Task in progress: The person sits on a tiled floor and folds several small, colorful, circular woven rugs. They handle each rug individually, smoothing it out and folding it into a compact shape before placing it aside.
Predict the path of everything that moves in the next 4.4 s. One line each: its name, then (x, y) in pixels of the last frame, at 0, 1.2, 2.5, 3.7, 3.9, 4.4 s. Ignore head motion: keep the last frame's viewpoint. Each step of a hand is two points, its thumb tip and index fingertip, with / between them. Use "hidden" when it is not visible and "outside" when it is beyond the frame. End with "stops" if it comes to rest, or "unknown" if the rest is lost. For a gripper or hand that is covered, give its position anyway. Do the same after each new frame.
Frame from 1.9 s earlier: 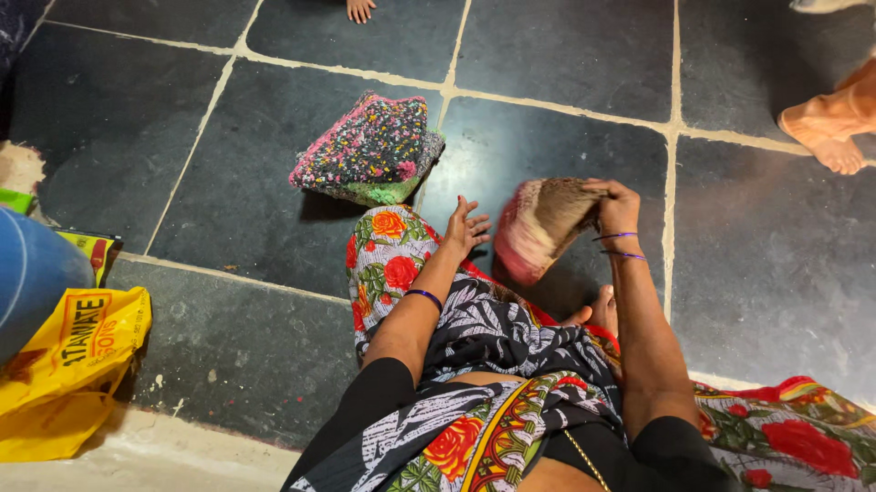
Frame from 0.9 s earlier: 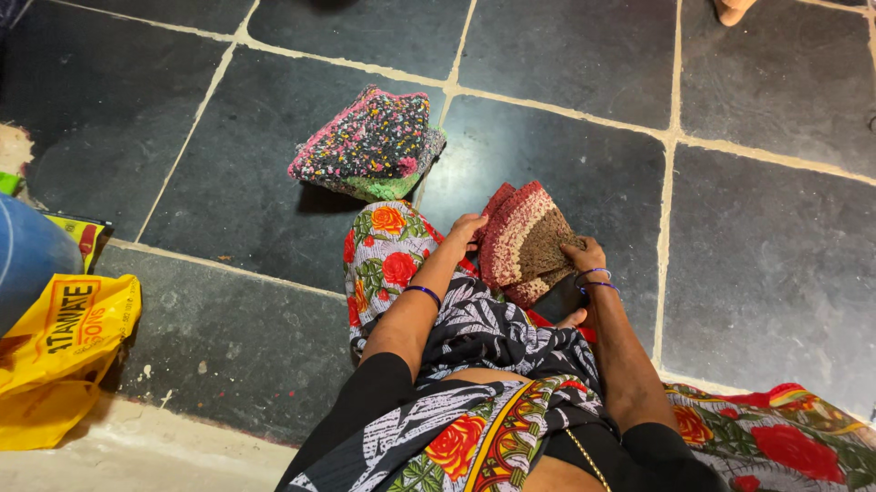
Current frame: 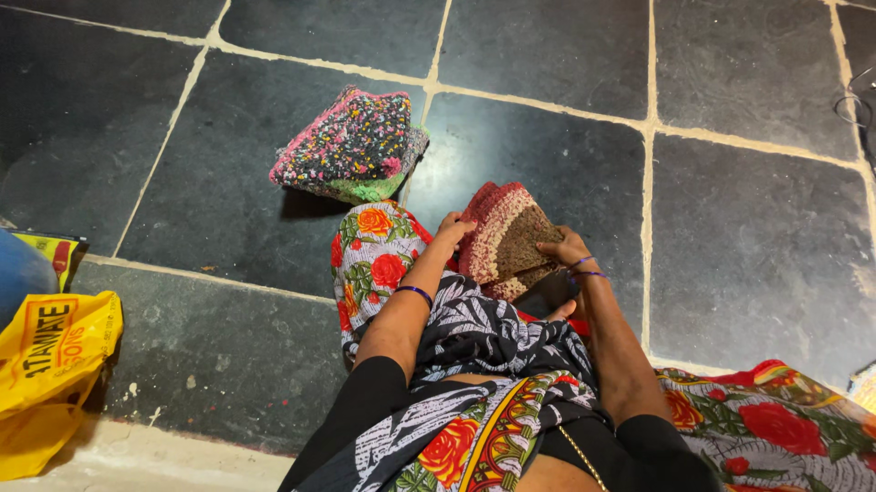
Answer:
brown round rug with cream and red border: (512, 241) (543, 218) (557, 216) (520, 227) stops
black speckled round rug with pink trim: (348, 139) (347, 140) (524, 173) (433, 209) (436, 202) (498, 214)
left hand: (478, 221)/(471, 216) (394, 175)/(386, 146) (461, 164)/(470, 160) (423, 196)/(428, 187) (437, 200)/(432, 186) (420, 203)/(438, 188)
right hand: (537, 244)/(546, 232) (563, 237)/(569, 233) (556, 228)/(554, 225) (444, 270)/(452, 194) (438, 251)/(465, 188) (532, 225)/(534, 167)

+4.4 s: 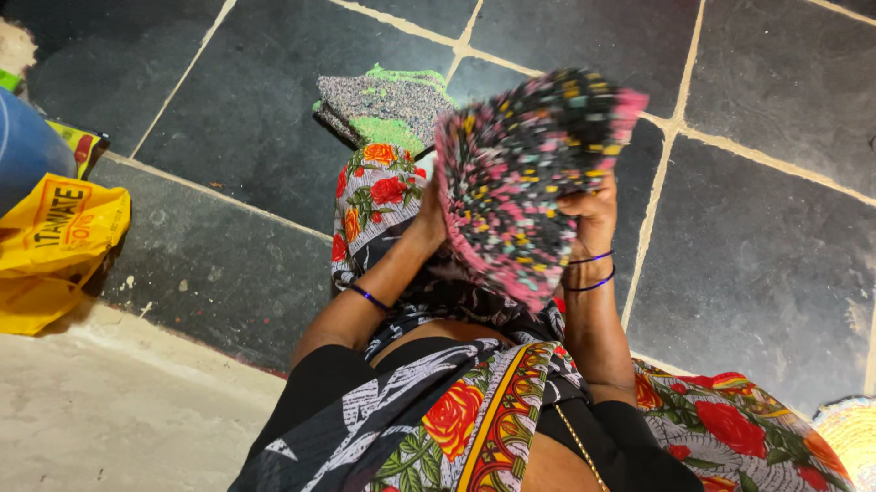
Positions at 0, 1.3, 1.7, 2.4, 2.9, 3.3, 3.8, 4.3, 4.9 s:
brown round rug with cream and red border: (556, 199) (556, 199) (560, 191) (621, 159) (551, 189) (555, 188) (547, 183) (553, 200) (615, 245)
black speckled round rug with pink trim: (527, 184) (516, 148) (488, 156) (474, 154) (479, 141) (493, 132) (449, 116) (456, 115) (437, 105)
left hand: (453, 157)/(473, 147) (461, 151)/(456, 147) (461, 176)/(451, 172) (440, 169)/(403, 123) (444, 164)/(454, 129) (465, 108)/(463, 101) (429, 159)/(399, 125) (447, 186)/(442, 161) (457, 181)/(459, 168)
right hand: (565, 200)/(581, 142) (553, 181)/(570, 162) (529, 231)/(555, 196) (647, 166)/(653, 146) (617, 179)/(632, 185) (474, 234)/(512, 200) (486, 217)/(497, 193) (586, 213)/(587, 202) (547, 228)/(579, 206)

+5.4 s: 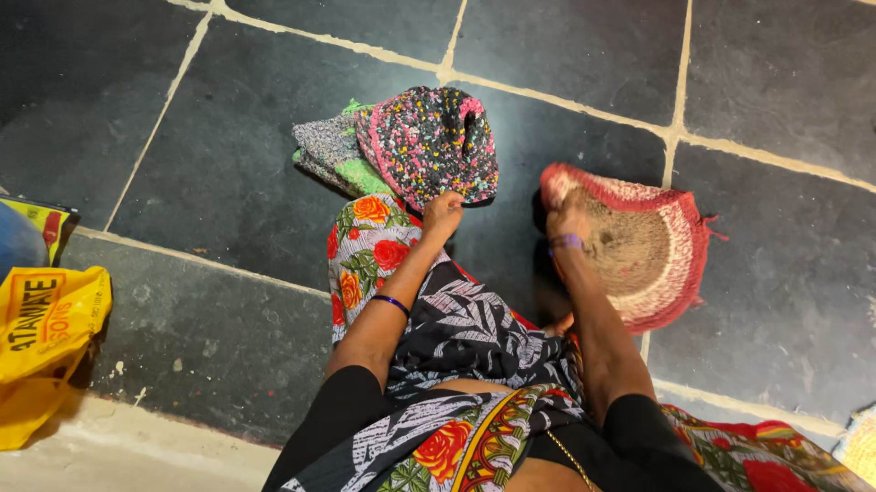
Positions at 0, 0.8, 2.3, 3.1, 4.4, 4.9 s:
brown round rug with cream and red border: (626, 249) (539, 203) (538, 201) (540, 202) (573, 232) (564, 239)
left hand: (457, 209)/(460, 201) (460, 210)/(462, 203) (465, 215)/(464, 208) (468, 212)/(460, 188) (473, 224)/(467, 208) (476, 231)/(472, 216)
right hand: (558, 202)/(575, 184) (508, 245)/(526, 215) (508, 244)/(527, 216) (487, 269)/(515, 233) (600, 257)/(602, 249) (558, 246)/(594, 229)

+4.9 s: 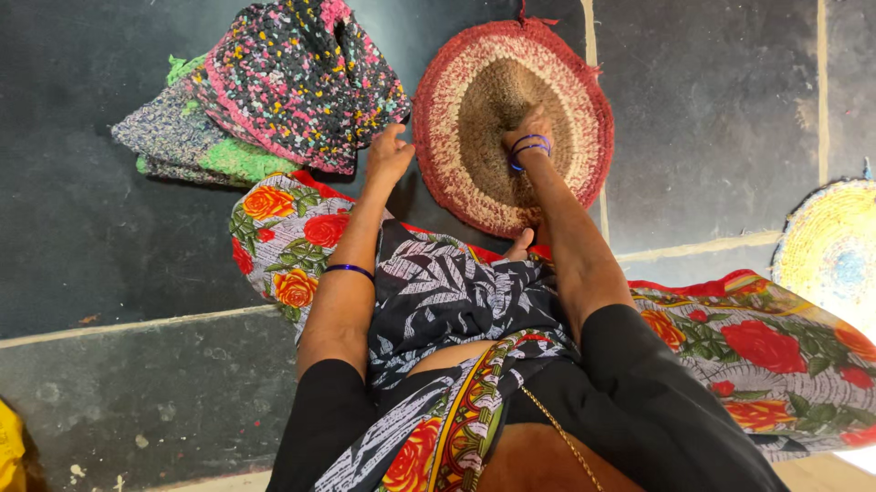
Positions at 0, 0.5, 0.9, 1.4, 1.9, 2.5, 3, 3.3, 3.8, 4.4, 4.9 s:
brown round rug with cream and red border: (512, 123) (498, 102) (514, 82) (518, 111) (474, 96) (484, 102) (551, 132) (556, 132) (574, 135) (571, 118) (549, 110)
left hand: (409, 146)/(400, 127) (413, 145)/(400, 125) (411, 134)/(395, 120) (422, 143)/(411, 113) (426, 153)/(426, 145) (448, 162)/(451, 143) (424, 156)/(421, 149) stops
right hand: (507, 133)/(544, 100) (537, 101)/(531, 71) (558, 117)/(568, 97) (546, 138)/(557, 144) (531, 84)/(538, 53) (524, 103)/(521, 92) (594, 136)/(618, 121) (465, 180)/(473, 150) (580, 134)/(601, 121) (510, 113)/(536, 92) (541, 103)/(553, 102)

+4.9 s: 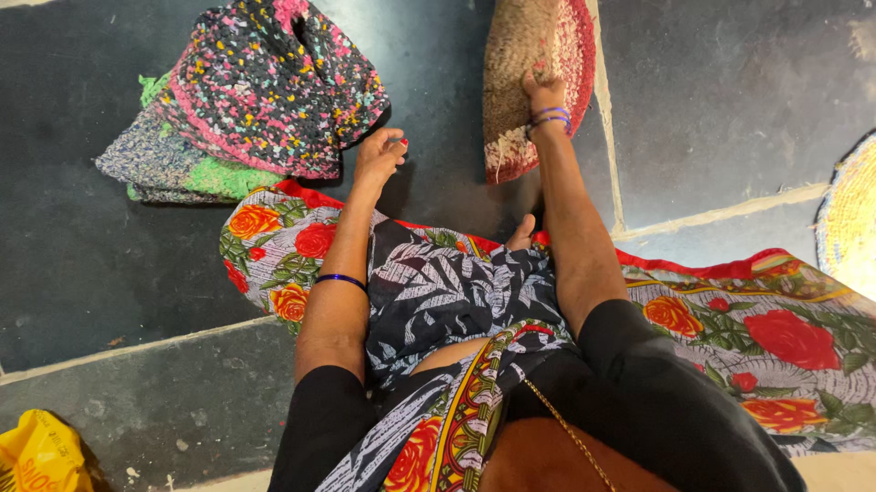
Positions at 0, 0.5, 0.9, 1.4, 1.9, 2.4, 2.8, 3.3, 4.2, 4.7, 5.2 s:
brown round rug with cream and red border: (537, 75) (543, 77) (572, 88) (588, 63) (616, 27) (589, 5) stops
black speckled round rug with pink trim: (274, 92) (274, 92) (274, 92) (274, 92) (274, 92) (274, 92) (283, 81) (460, 75) (492, 90) (443, 84) (448, 67)
left hand: (405, 142)/(402, 135) (407, 144)/(404, 136) (409, 145)/(406, 136) (406, 145)/(403, 138) (407, 151)/(407, 141) (432, 170)/(432, 168) (438, 176)/(433, 158) (433, 167)/(427, 150) (405, 125)/(389, 115) (398, 126)/(395, 120) (395, 123)/(396, 125)
right hand: (528, 68)/(543, 65) (495, 92)/(532, 50) (573, 98)/(598, 53) (530, 126)/(590, 80) (573, 31)/outside (397, 130)/(407, 85) (370, 113)/(357, 86) (544, 110)/(531, 98) (587, 50)/(576, 58) (479, 32)/outside (537, 90)/(580, 63)

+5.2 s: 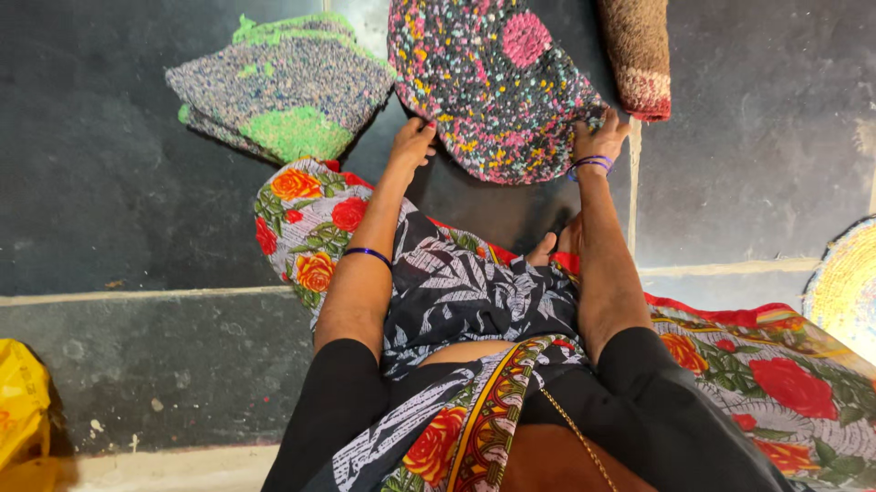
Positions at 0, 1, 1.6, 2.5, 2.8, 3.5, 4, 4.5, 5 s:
brown round rug with cream and red border: (637, 48) (637, 48) (612, 49) (571, 50) (577, 51) (717, 90) (700, 102) stops
black speckled round rug with pink trim: (493, 85) (477, 92) (555, 76) (410, 85) (414, 89) (451, 74) (448, 75) (480, 80) (467, 102)
left hand: (433, 126)/(431, 129) (444, 109)/(434, 76) (395, 99)/(383, 92) (334, 87)/(291, 80) (340, 100)/(306, 96) (364, 105)/(359, 85) (356, 99)/(338, 77) (363, 76)/(348, 62) (371, 81)/(359, 66)
right hand: (569, 122)/(611, 106) (538, 89)/(537, 83) (473, 166)/(482, 125) (538, 104)/(549, 77) (565, 105)/(567, 81) (715, 155)/(743, 161) (443, 176)/(442, 169) (443, 148)/(462, 104) (493, 163)/(474, 144)

